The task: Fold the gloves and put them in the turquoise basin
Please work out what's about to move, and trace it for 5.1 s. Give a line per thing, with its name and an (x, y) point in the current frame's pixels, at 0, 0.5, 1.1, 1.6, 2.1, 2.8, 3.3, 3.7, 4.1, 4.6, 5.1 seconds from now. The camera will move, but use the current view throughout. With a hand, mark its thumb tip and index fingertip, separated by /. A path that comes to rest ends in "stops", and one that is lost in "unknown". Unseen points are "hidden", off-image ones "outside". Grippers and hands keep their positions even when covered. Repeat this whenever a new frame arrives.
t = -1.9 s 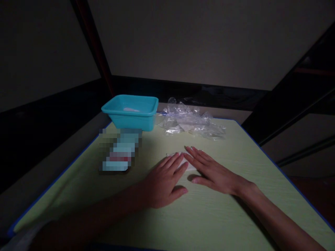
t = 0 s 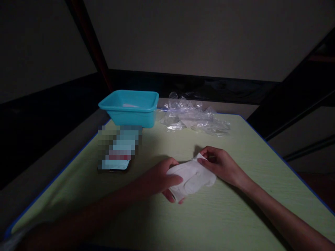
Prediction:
left hand: (183, 180)/(182, 169) (184, 183)/(189, 180) (186, 176)/(187, 182) (186, 168)/(184, 173) (187, 171)/(185, 176) (184, 186)/(188, 183) (181, 174)/(182, 174) (182, 173)/(182, 172) (180, 175)/(182, 173) (185, 179)/(190, 176) (187, 180)/(199, 178)
right hand: (198, 159)/(199, 160) (205, 177)/(201, 177) (209, 175)/(211, 181) (209, 178)/(208, 185) (202, 176)/(206, 182) (200, 171)/(205, 177) (200, 176)/(207, 185) (198, 170)/(203, 179) (198, 171)/(197, 172) (205, 185)/(200, 187) (202, 163)/(200, 167)

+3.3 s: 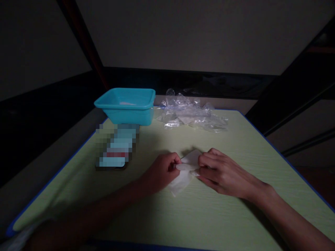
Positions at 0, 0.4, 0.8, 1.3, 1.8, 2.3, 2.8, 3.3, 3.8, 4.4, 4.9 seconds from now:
white glove: (186, 172) (186, 172) (186, 172) (190, 169) (190, 169) (190, 169) (190, 171) (191, 166) (189, 168) (190, 167) (191, 163)
left hand: (178, 170)/(179, 170) (178, 169)/(179, 168) (177, 171)/(179, 169) (181, 175)/(187, 172) (183, 176)/(196, 173) (185, 180)/(192, 186) (186, 190)/(188, 191) (188, 197)/(197, 175) (183, 201)/(195, 175) stops
right hand: (197, 172)/(204, 180) (195, 166)/(200, 175) (194, 166)/(194, 168) (201, 180)/(197, 183) (199, 159)/(196, 163) (193, 168)/(192, 164) (194, 161)/(191, 165) (194, 167)/(196, 168) (193, 170)/(192, 165) (195, 159)/(201, 156) (196, 155)/(201, 148)

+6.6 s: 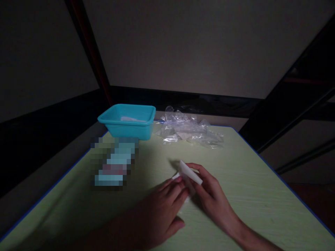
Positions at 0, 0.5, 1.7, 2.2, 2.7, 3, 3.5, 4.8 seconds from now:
white glove: (188, 176) (181, 188) (177, 194) (177, 196) (179, 195) (180, 193) (183, 188) (187, 177)
left hand: (186, 227)/(192, 194) (186, 227)/(189, 199) (166, 194)/(168, 203) (169, 195)/(167, 200) (167, 196)/(168, 185) (169, 196)/(170, 179) (175, 198)/(180, 189) (160, 157)/(158, 143)
right hand: (190, 178)/(183, 167) (182, 192)/(170, 179) (182, 218)/(168, 204) (173, 216)/(171, 207) (184, 190)/(183, 172) (184, 190)/(186, 169) (189, 175)/(196, 168) (185, 180)/(180, 163)

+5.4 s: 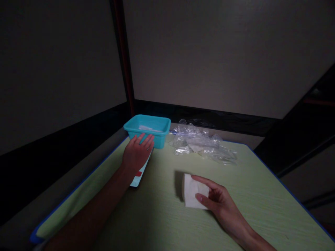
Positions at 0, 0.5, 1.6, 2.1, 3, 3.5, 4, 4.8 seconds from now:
white glove: (195, 192) (194, 190) (254, 171) (239, 181) (205, 199) (208, 215) (198, 217) (196, 220)
turquoise plastic basin: (148, 131) (147, 131) (187, 161) (201, 195) (202, 200) (197, 201) stops
left hand: (137, 137)/(145, 131) (139, 135)/(144, 131) (163, 154)/(166, 148) (173, 176)/(176, 170) (174, 177)/(177, 169) (171, 176)/(173, 170) stops
right hand: (194, 195)/(189, 178) (193, 193)/(189, 178) (262, 175)/(256, 155) (237, 181)/(237, 162) (212, 194)/(196, 170) (210, 206)/(197, 207) (200, 209)/(183, 191) (202, 216)/(186, 214)

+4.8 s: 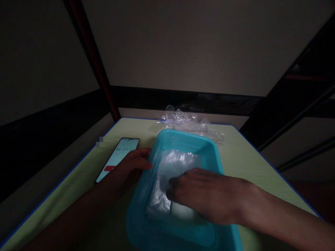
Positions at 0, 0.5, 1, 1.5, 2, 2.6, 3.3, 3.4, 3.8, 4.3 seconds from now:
white glove: (184, 209) (165, 176) (148, 146) (132, 118) stops
turquoise plastic basin: (183, 191) (183, 192) (182, 193) (182, 193) (177, 163) (126, 112) (126, 121) (126, 121) (124, 120) (128, 122)
left hand: (155, 167)/(156, 160) (155, 166)/(157, 160) (155, 164)/(153, 161) (154, 165)/(156, 160) (147, 154)/(150, 150) (117, 122)/(116, 119) (117, 121)/(121, 119) (120, 124)/(121, 122) (123, 125)/(119, 127) (123, 119)/(124, 119)
right hand: (190, 202)/(175, 202) (188, 206)/(180, 212) (181, 207)/(176, 214) (202, 179)/(194, 187) (210, 147)/(207, 150) (206, 138)/(203, 140) (191, 152)/(185, 153) (191, 152)/(185, 154) (190, 152)/(185, 155) (188, 150)/(183, 152)

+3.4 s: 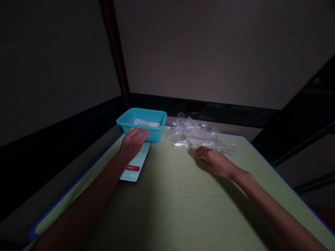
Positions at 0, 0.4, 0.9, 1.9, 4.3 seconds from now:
white glove: (197, 139) (197, 139) (197, 139) (197, 139) (179, 172)
left hand: (136, 127)/(138, 126) (140, 128)/(137, 130) (140, 123)/(140, 123) (180, 161)/(178, 161) (176, 150)/(180, 152)
right hand: (201, 159)/(195, 161) (200, 160)/(194, 162) (198, 158)/(192, 159) (204, 151)/(197, 142) (195, 147)/(192, 140)

